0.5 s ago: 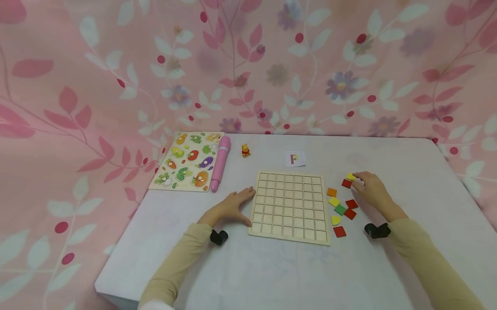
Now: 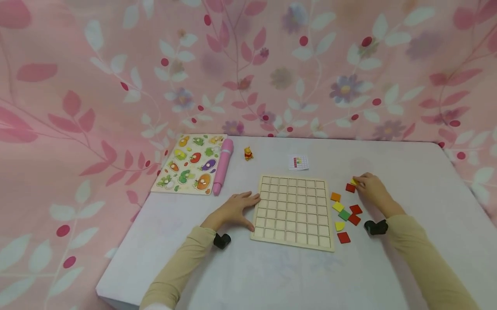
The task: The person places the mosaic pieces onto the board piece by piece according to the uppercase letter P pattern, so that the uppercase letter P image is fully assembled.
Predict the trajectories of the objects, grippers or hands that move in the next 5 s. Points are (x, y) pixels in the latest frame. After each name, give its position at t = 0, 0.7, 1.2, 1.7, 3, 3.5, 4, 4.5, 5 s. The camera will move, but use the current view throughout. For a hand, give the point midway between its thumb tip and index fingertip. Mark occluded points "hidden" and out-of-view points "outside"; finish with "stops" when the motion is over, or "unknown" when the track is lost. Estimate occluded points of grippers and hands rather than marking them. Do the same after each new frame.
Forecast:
yellow square tile: (354, 182) (357, 179) (333, 177) (313, 182) (302, 188) stops
right hand: (355, 183) (355, 181) (332, 178) (312, 184) (300, 190) (311, 177) (337, 177) (334, 195) (333, 194)

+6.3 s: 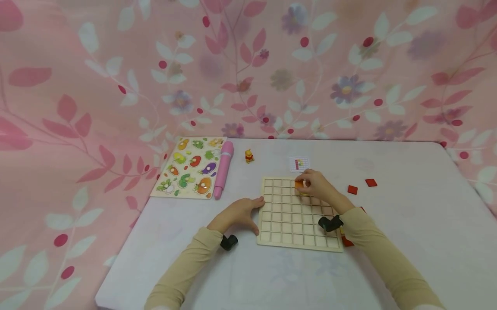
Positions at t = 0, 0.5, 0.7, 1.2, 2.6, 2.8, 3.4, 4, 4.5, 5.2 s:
red square tile: (353, 189) (353, 189) (353, 189) (353, 189) (352, 190) (352, 189) (338, 179) (323, 176) (308, 177) (295, 186)
right hand: (295, 186) (290, 191) (290, 191) (293, 190) (348, 191) (349, 192) (336, 181) (321, 177) (305, 179) (291, 188)

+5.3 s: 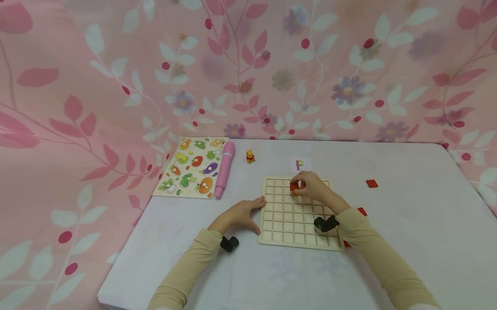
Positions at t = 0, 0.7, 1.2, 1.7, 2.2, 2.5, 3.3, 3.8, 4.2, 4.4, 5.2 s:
red square tile: (362, 211) (362, 211) (362, 211) (362, 211) (362, 211) (362, 211) (362, 211) (362, 211) (361, 213) (362, 213) (335, 194)
right hand: (290, 188) (285, 191) (285, 191) (283, 191) (287, 182) (305, 168) (349, 184) (361, 213) (360, 217) (361, 216) (333, 198)

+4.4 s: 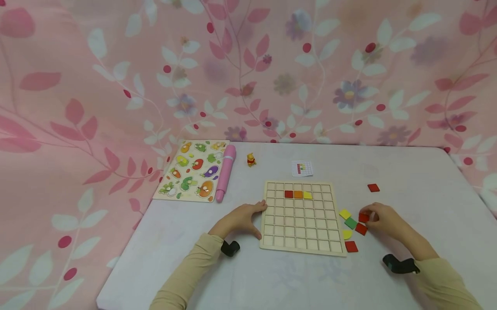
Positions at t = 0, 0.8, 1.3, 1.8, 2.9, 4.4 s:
red square tile: (363, 217) (336, 198) (315, 194) (295, 198) (289, 202) (289, 202)
right hand: (363, 221) (335, 202) (313, 197) (293, 200) (287, 204) (358, 228)

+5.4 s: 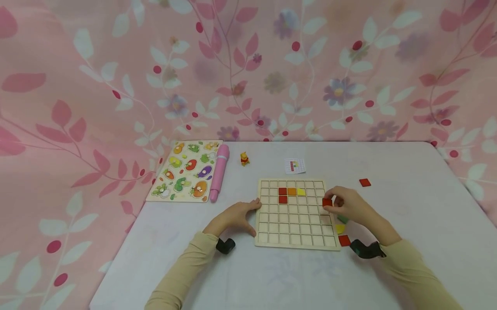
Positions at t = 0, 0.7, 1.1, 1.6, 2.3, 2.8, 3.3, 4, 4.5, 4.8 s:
red square tile: (327, 202) (287, 203) (284, 206) stops
red square tile: (365, 183) (365, 183) (365, 183) (365, 183) (365, 183) (365, 183) (365, 186) (340, 186) (311, 195) (294, 203)
right hand: (324, 206) (283, 207) (280, 210) (281, 207) (351, 176) (368, 184) (366, 188) (340, 190) (309, 198) (292, 207)

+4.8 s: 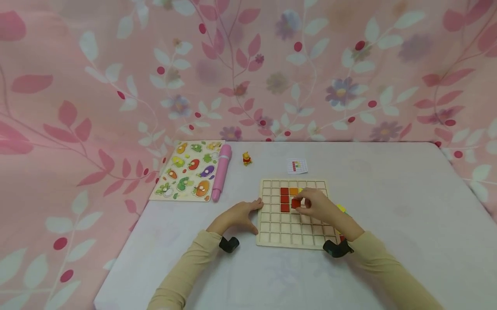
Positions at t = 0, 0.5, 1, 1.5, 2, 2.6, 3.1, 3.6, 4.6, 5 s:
red square tile: (296, 203) (286, 216) stops
red square tile: (342, 238) (342, 238) (342, 238) (342, 238) (342, 238) (342, 238) (347, 240) (347, 232) (288, 224) (287, 225)
right hand: (293, 207) (283, 218) (282, 219) (284, 213) (326, 194) (343, 235) (344, 243) (344, 236) (283, 228) (281, 229)

